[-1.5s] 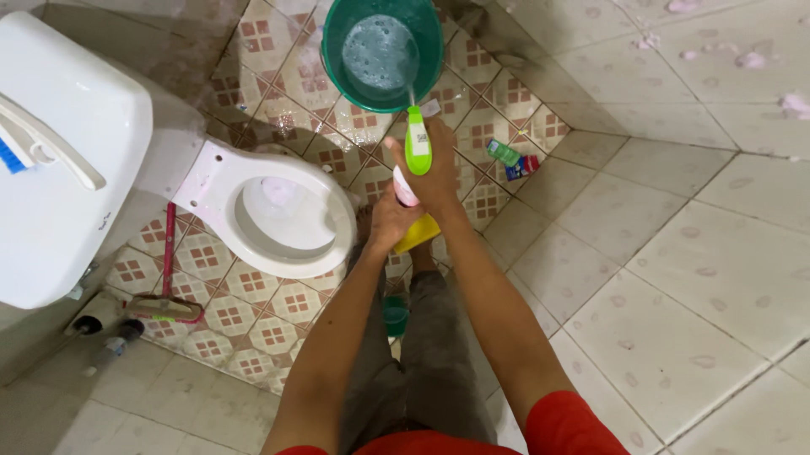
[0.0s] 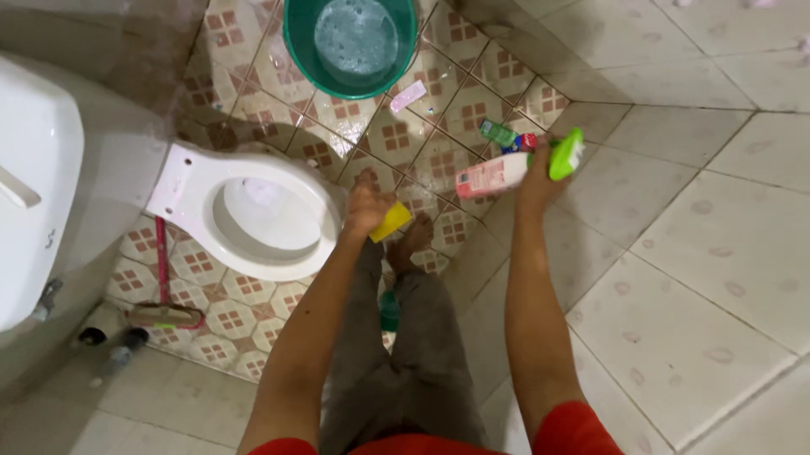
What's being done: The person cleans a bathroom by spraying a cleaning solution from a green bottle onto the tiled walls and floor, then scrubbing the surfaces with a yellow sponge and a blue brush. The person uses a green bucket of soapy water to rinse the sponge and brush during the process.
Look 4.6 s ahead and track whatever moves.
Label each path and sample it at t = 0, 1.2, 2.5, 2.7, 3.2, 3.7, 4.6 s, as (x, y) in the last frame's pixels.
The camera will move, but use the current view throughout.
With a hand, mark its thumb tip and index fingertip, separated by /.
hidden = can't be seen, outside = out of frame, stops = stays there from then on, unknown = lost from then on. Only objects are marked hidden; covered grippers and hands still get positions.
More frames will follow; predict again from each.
spray bottle with green trigger head: (521, 168) (472, 121) (499, 123) (488, 133) (480, 130) (467, 112) (446, 98)
left hand: (394, 195)/(373, 171) (368, 99)/(367, 99) (372, 99)/(370, 100) stops
right hand: (534, 147)/(548, 135) (454, 107)/(462, 93) (494, 108)/(499, 103) (481, 118)/(487, 114) (473, 111)/(480, 109) (458, 97)/(465, 89) (432, 83)/(438, 77)

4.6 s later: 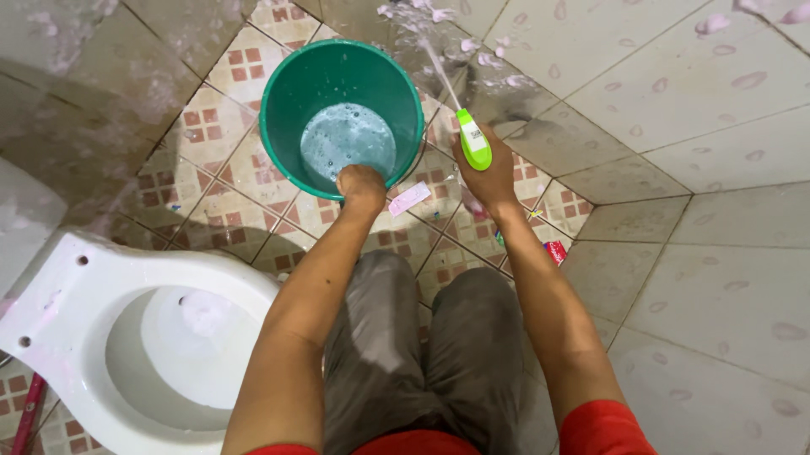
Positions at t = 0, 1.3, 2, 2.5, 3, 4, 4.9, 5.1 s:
spray bottle with green trigger head: (475, 162) (396, 117) (358, 114) (349, 113) (480, 134) (530, 218) (506, 184) (504, 182)
right hand: (454, 141)/(462, 134) (358, 95)/(378, 90) (318, 86)/(335, 79) (308, 84)/(319, 65) (456, 111)/(468, 88) (520, 191)/(528, 191) (489, 159)/(499, 154) (487, 156)/(497, 151)

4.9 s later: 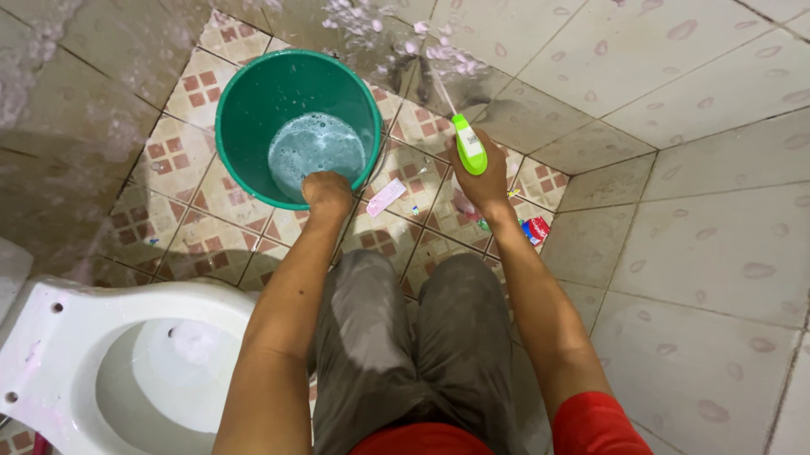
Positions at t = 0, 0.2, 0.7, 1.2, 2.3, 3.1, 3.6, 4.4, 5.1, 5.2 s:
spray bottle with green trigger head: (468, 168) (466, 167) (478, 148) (489, 142) (518, 217) (529, 223) (577, 241) (551, 232) (495, 213) (495, 216)
right hand: (448, 146)/(456, 139) (445, 144)/(454, 137) (461, 123)/(473, 123) (474, 112)/(485, 117) (513, 193)/(520, 193) (527, 202)/(535, 202) (596, 219)/(597, 222) (560, 207)/(560, 215) (484, 194)/(491, 189) (480, 198)/(486, 191)

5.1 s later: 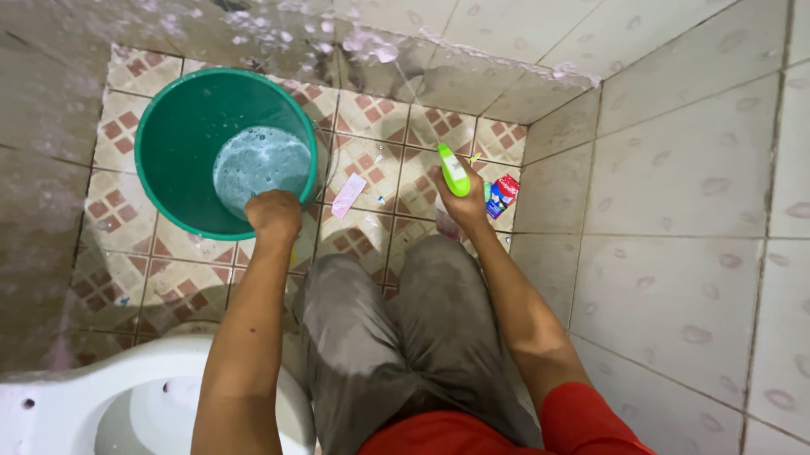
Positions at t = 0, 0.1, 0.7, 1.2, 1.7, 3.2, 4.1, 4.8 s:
spray bottle with green trigger head: (452, 190) (452, 193) (428, 189) (467, 199) (530, 222) (572, 151) (547, 151) (537, 157)
right hand: (436, 173)/(442, 167) (433, 178)/(438, 170) (410, 179)/(414, 164) (452, 179)/(458, 172) (531, 194)/(537, 192) (591, 109)/(587, 119) (553, 112)/(551, 118) (545, 115)/(546, 111)

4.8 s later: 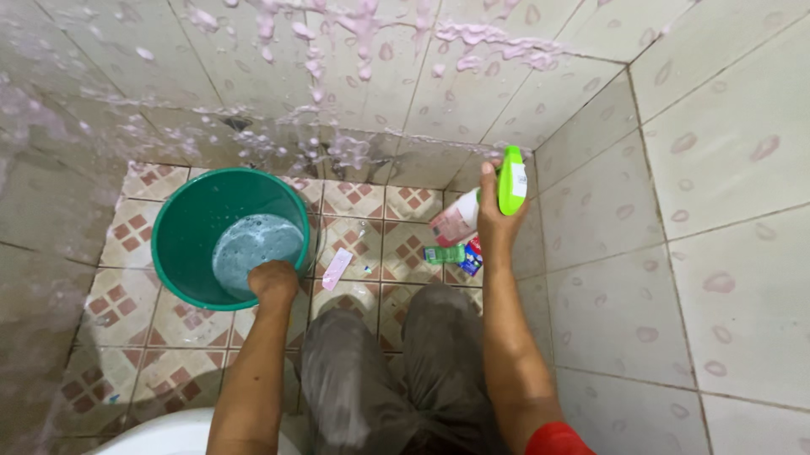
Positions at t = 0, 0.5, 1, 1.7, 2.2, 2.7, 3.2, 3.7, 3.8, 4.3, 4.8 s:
spray bottle with green trigger head: (485, 202) (553, 213) (559, 215) (554, 210) (510, 203) (460, 181) (459, 170) (528, 137) (527, 132) (462, 101) (396, 215)
right hand: (483, 171)/(484, 169) (568, 177)/(566, 182) (577, 181)/(571, 190) (571, 176)/(565, 182) (516, 172)/(512, 182) (455, 145)/(462, 137) (459, 136)/(462, 130) (546, 82)/(542, 91) (540, 76)/(540, 74) (456, 42)/(461, 30) (374, 194)/(378, 172)

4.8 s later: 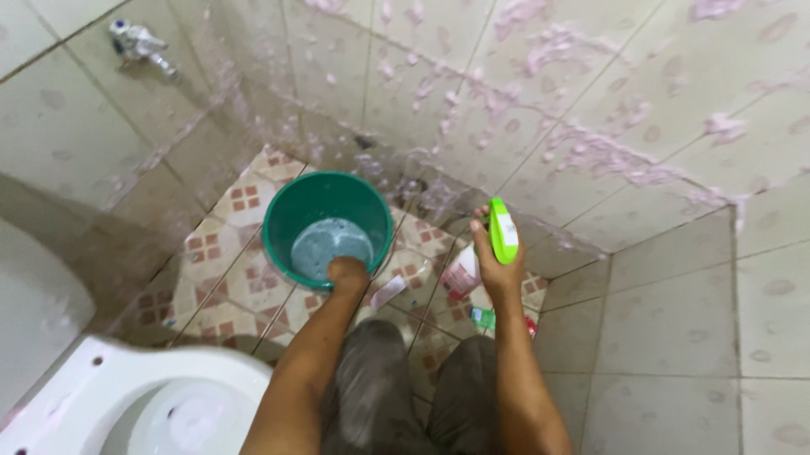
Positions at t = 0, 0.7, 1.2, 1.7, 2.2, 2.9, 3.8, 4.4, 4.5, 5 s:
spray bottle with green trigger head: (485, 250) (407, 241) (528, 289) (559, 369) (564, 368) (546, 357) (525, 346) (508, 325) (500, 323) (484, 310)
left hand: (356, 275)/(355, 274) (358, 286)/(357, 281) (350, 283)/(348, 283) (346, 298)/(343, 284) (346, 302)/(341, 287) (347, 290)/(343, 282) (347, 295)/(345, 283) (348, 279)/(346, 282) stops
right hand: (474, 227)/(483, 210) (388, 220)/(392, 211) (525, 266)/(535, 260) (570, 343)/(573, 349) (572, 341)/(577, 347) (547, 332)/(553, 338) (517, 330)/(521, 330) (496, 312)/(502, 307) (487, 310)/(493, 304) (468, 303)/(473, 296)

